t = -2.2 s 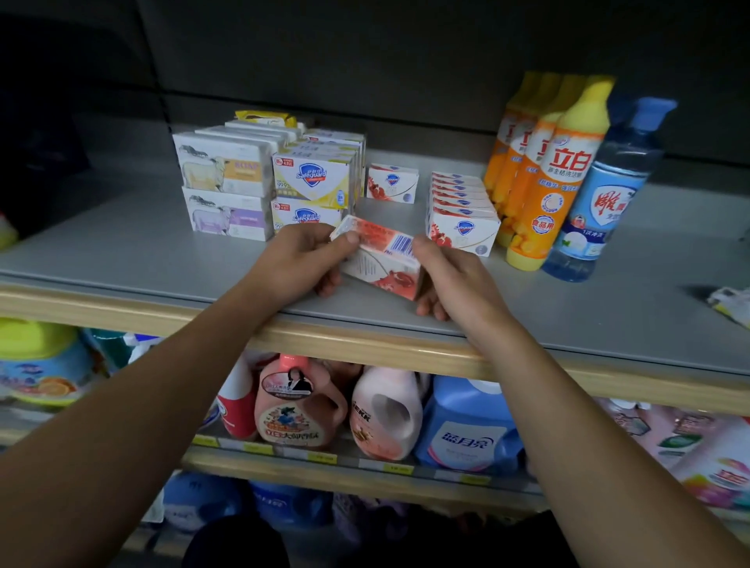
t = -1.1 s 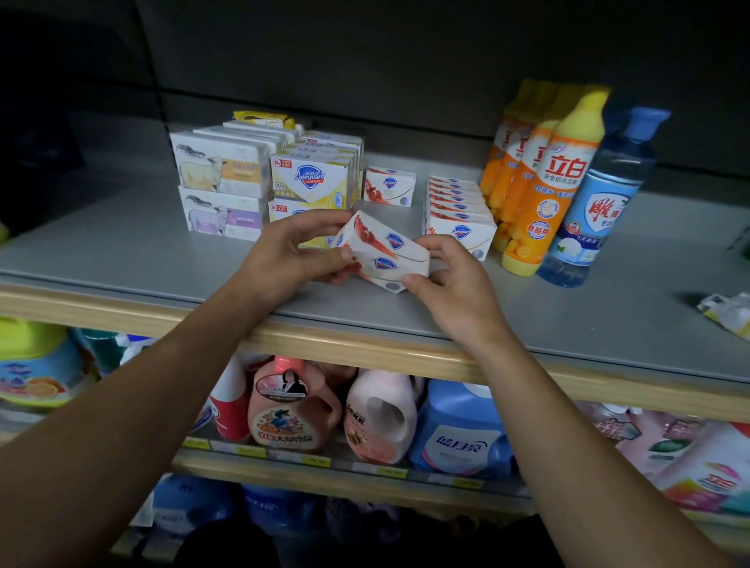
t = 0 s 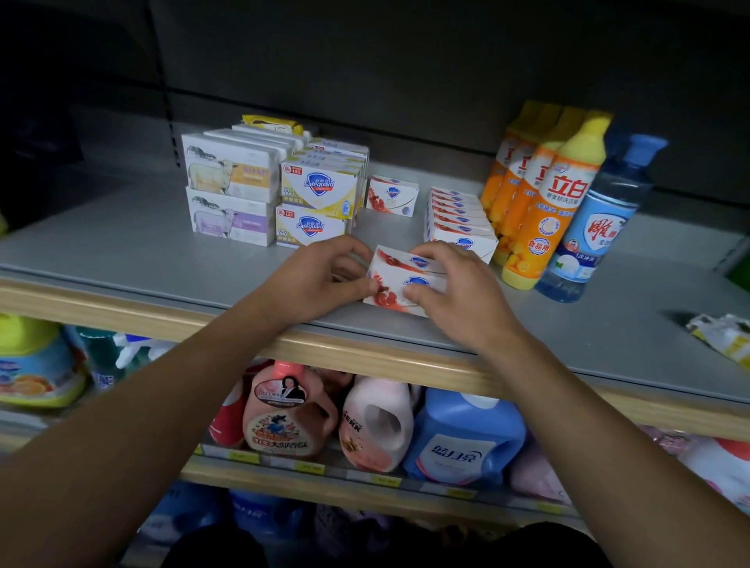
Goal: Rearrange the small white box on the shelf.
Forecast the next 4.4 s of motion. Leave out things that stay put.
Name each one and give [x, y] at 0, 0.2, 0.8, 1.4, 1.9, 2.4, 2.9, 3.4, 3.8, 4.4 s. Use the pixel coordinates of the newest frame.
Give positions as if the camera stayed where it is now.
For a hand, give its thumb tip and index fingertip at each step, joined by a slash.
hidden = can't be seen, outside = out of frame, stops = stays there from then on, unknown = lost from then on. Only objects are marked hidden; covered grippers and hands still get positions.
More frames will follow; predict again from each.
white and red pomegranate soap box: [404, 282] [446, 265] [466, 192] [462, 201] [469, 200] stops
white and red pomegranate soap box: [391, 197] [391, 197] [391, 197] [391, 197] [391, 197] [394, 183] [394, 165] [396, 187] [417, 247] [419, 256]
left hand: [375, 289]/[371, 266] [373, 296]/[371, 267] [381, 304]/[377, 274] [375, 295]/[372, 265] [320, 171]/[307, 153] [314, 166]/[307, 158] [314, 171]/[306, 161] [362, 187]/[359, 155] [392, 251]/[393, 230] [406, 255]/[399, 209]
right hand: [405, 286]/[413, 251] [450, 268]/[459, 235] [471, 187]/[480, 162] [451, 200]/[471, 169] [385, 167]/[390, 138] [376, 191]/[387, 178] [401, 161]/[404, 143] [398, 190]/[401, 157] [423, 279]/[447, 222] [426, 288]/[444, 232]

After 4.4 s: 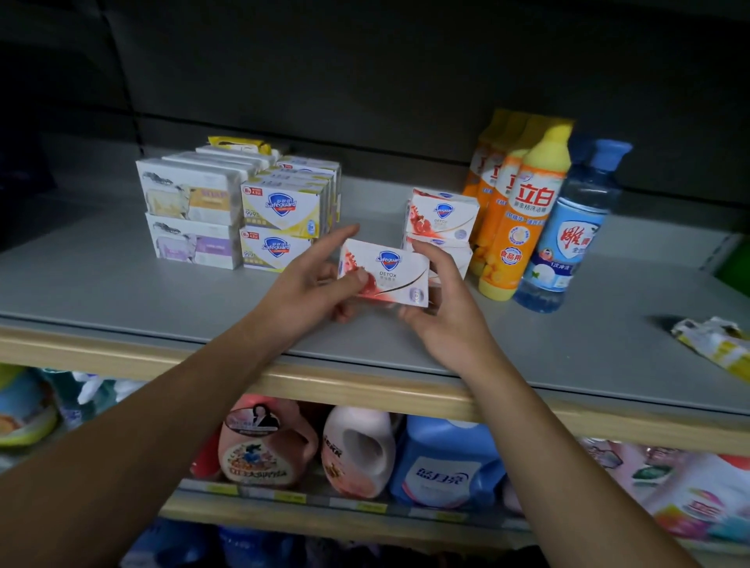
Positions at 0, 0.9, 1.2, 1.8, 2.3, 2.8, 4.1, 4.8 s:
white and red pomegranate soap box: [384, 274] [397, 272] [388, 284] [394, 287] [392, 298] [443, 215] [437, 221] [441, 224]
left hand: [368, 275]/[360, 226] [352, 247]/[352, 287] [361, 283]/[359, 240] [365, 281]/[368, 263] [369, 299]/[370, 283] [392, 327]/[385, 303] [392, 328]/[386, 301] [299, 314]/[293, 291]
right hand: [394, 307]/[410, 248] [425, 271]/[412, 270] [408, 293]/[420, 256] [413, 294]/[422, 262] [393, 299]/[396, 263] [448, 210]/[456, 179] [441, 224]/[449, 191] [331, 215]/[340, 180]

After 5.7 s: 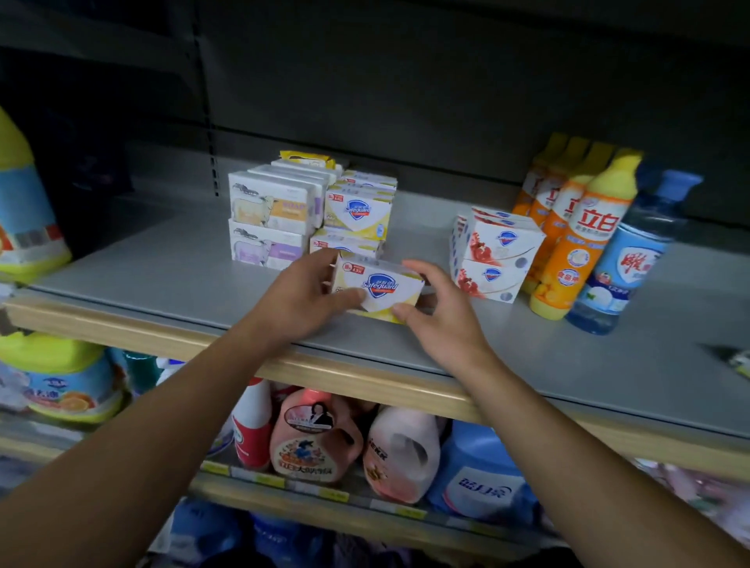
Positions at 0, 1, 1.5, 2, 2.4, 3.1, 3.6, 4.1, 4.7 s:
white and yellow soap box: [376, 289] [390, 278] [385, 281] [384, 287] [402, 272] [411, 276] [415, 250] [430, 227] [429, 227]
left hand: [361, 296]/[361, 272] [352, 247]/[351, 285] [362, 282]/[359, 250] [364, 292]/[364, 269] [380, 266]/[383, 252] [371, 226]/[363, 207] [361, 231]/[350, 203] stops
right hand: [393, 308]/[399, 261] [441, 260]/[402, 295] [409, 289]/[421, 260] [404, 316]/[413, 279] [403, 295]/[412, 252] [414, 273]/[417, 243] [406, 271]/[414, 232] [403, 230]/[425, 211] [417, 184]/[405, 184]

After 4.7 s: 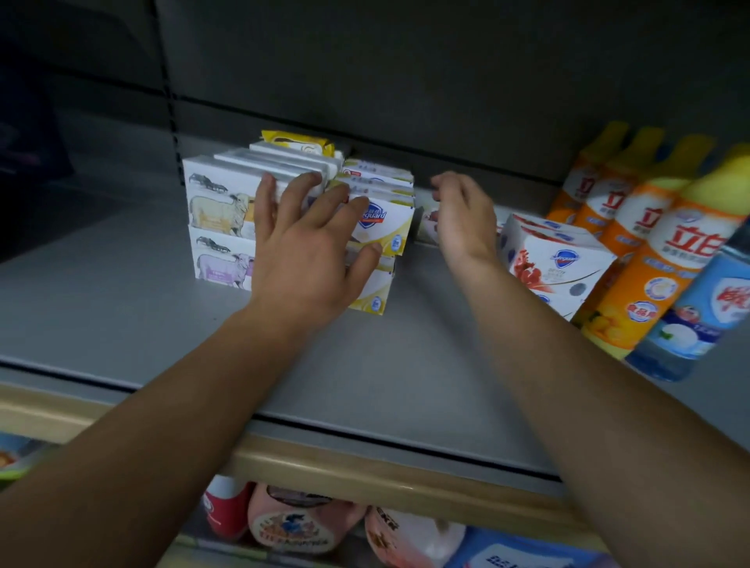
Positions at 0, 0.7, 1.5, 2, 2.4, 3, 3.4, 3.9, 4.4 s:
white and yellow soap box: [373, 220] [413, 227] [478, 324] [493, 323] [515, 313] [491, 325] [486, 329] [483, 352] [483, 243]
left hand: [373, 239]/[356, 203] [386, 255]/[371, 192] [450, 288]/[430, 319] [451, 295]/[425, 324] [446, 291]/[460, 258] [448, 310]/[454, 258] [452, 322]/[447, 266] [473, 348]/[475, 290] [474, 238]/[479, 200]
right hand: [445, 179]/[427, 179] [435, 243]/[444, 194] [491, 338]/[497, 312] [534, 313]/[498, 338] [534, 309]/[540, 280] [493, 340]/[511, 304] [494, 337]/[501, 310] [560, 272]/[574, 236] [531, 250]/[545, 223]

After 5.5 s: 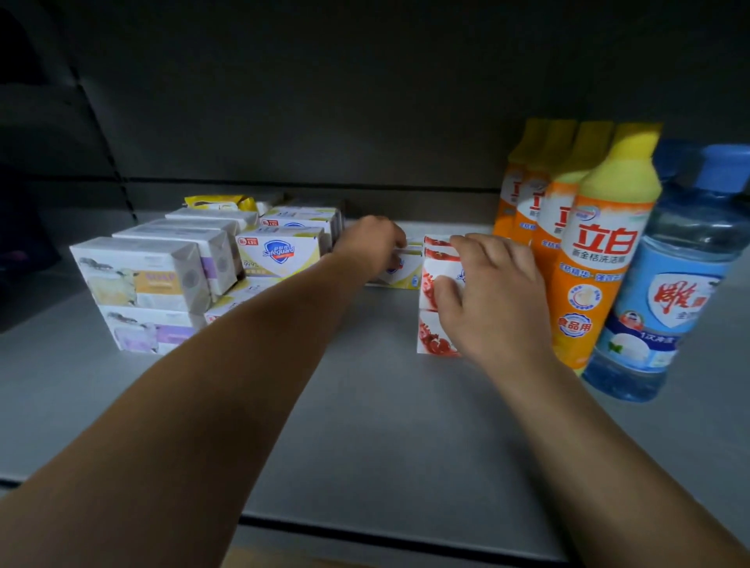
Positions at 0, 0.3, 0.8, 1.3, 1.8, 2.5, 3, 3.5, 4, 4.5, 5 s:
white and yellow soap box: [238, 307] [238, 307] [238, 307] [238, 307] [245, 340] [242, 370] [247, 348] [238, 355] [250, 354] [250, 363] [297, 326]
left hand: [395, 258]/[401, 240] [398, 256]/[400, 248] [339, 223]/[345, 193] [179, 316]/[149, 250] [185, 320]/[147, 254] [219, 404]/[230, 330] [225, 375]/[205, 321] [201, 353]/[202, 314] [226, 391]/[218, 346] [215, 372]/[214, 329] [226, 307]/[218, 258]
right hand: [440, 272]/[461, 235] [437, 273]/[460, 236] [432, 276]/[457, 238] [285, 338]/[297, 284] [273, 345]/[276, 314] [276, 393]/[282, 326] [286, 347]/[280, 334] [288, 345]/[283, 359] [297, 345]/[307, 329] [284, 380]/[295, 338] [307, 332]/[306, 280]

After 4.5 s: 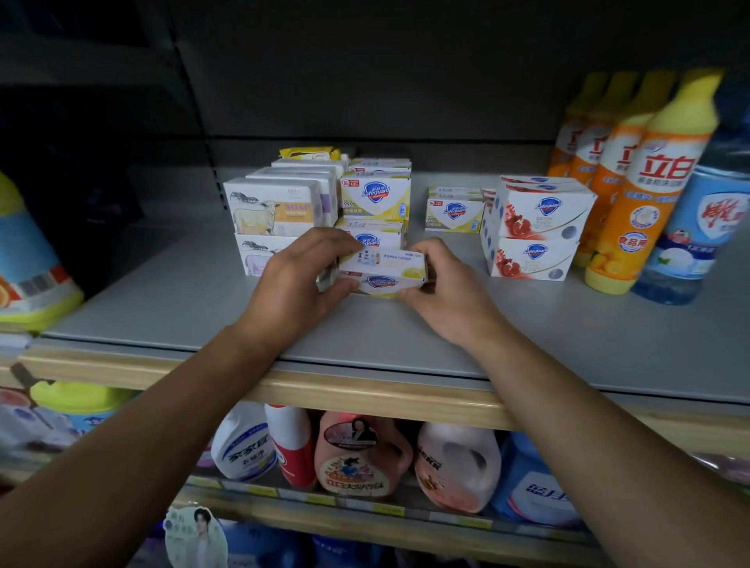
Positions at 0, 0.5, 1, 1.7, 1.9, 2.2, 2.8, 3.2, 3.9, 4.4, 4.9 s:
white and yellow soap box: [381, 271] [415, 244] [439, 248] [444, 212] [448, 212] [449, 219] [445, 213] [449, 215] [456, 218] stops
white and yellow soap box: [375, 196] [375, 196] [375, 196] [375, 196] [375, 196] [375, 196] [375, 196] [374, 197] [436, 245] [447, 275] [456, 277]
left hand: [352, 279]/[353, 245] [367, 225]/[358, 188] [323, 198]/[304, 183] [319, 193]/[303, 181] [320, 192]/[303, 181] [319, 192]/[303, 180] [319, 193]/[304, 181] [319, 195]/[304, 181] [386, 230]/[374, 186] [427, 292]/[423, 259] [425, 255]/[425, 288]
right hand: [399, 289]/[405, 257] [419, 250]/[415, 209] [449, 250]/[445, 215] [443, 216]/[452, 193] [437, 227]/[452, 198] [426, 226]/[443, 200] [430, 215]/[444, 192] [392, 209]/[393, 166] [444, 264]/[450, 211] [468, 308]/[473, 241] [505, 250]/[477, 272]

